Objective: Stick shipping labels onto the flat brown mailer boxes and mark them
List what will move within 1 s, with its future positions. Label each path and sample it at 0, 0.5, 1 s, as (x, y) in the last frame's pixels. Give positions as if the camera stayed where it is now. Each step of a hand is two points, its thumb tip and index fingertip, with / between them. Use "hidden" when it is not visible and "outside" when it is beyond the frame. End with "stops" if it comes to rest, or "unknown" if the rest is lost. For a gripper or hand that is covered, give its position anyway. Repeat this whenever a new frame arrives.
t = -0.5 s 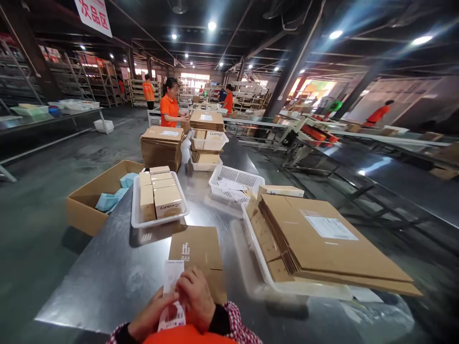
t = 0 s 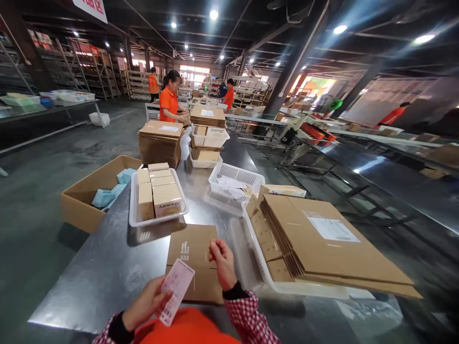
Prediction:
white shipping label: (176, 290) (171, 268) (173, 284)
left hand: (177, 289)/(179, 284) (173, 270)/(174, 268) (175, 281)/(176, 286)
right hand: (209, 245)/(208, 248) (188, 255)/(185, 264) (186, 253)/(187, 261)

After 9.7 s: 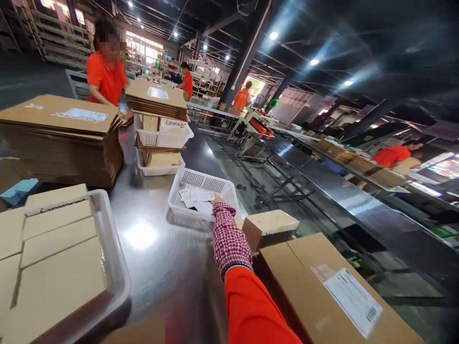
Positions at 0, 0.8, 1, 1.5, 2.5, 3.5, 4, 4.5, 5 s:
white shipping label: hidden hidden hidden outside (134, 335) stops
yellow pen: (208, 202) (205, 201) (193, 192) outside outside outside outside outside outside

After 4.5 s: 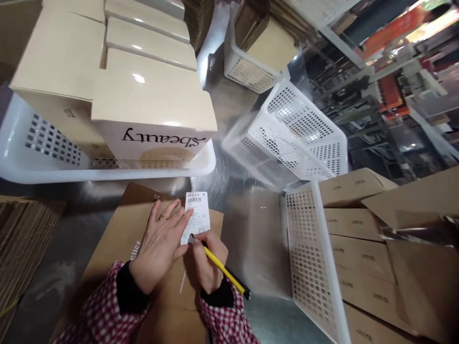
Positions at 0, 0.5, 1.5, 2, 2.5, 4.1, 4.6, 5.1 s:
white shipping label: (196, 216) (196, 216) (196, 216) (186, 230) (144, 327) hidden hidden hidden
flat brown mailer box: (156, 273) (156, 273) (156, 273) (156, 273) (156, 273) (158, 297) (158, 312) (164, 319)
yellow pen: (220, 266) (216, 266) (221, 266) (238, 226) (307, 135) stops
left hand: (183, 234)/(193, 212) (183, 234)/(193, 212) (185, 235)/(193, 212) (186, 247)/(185, 218) outside/(82, 266) unknown
right hand: (197, 239)/(193, 246) (194, 240)/(190, 246) (197, 239)/(194, 248) (244, 235)/(240, 235) (375, 88)/(371, 112) outside/(177, 306) outside unknown

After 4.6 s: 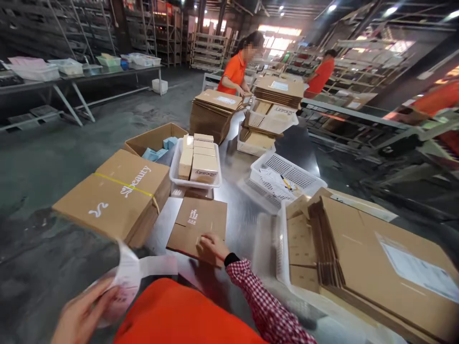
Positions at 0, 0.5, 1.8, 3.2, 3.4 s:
white shipping label: (123, 280) (153, 264) (179, 240) (170, 221) (165, 214)
cream beauty product box: (205, 167) (205, 167) (205, 167) (203, 168) (206, 176)
left hand: (121, 288)/(122, 276) (143, 271)/(143, 276) (176, 252)/(177, 248) (169, 224)/(168, 223) (166, 218)/(166, 211)
right hand: (198, 240)/(196, 241) (163, 254)/(160, 255) (186, 227)/(183, 233) (214, 176)/(212, 164) (229, 181)/(223, 172)

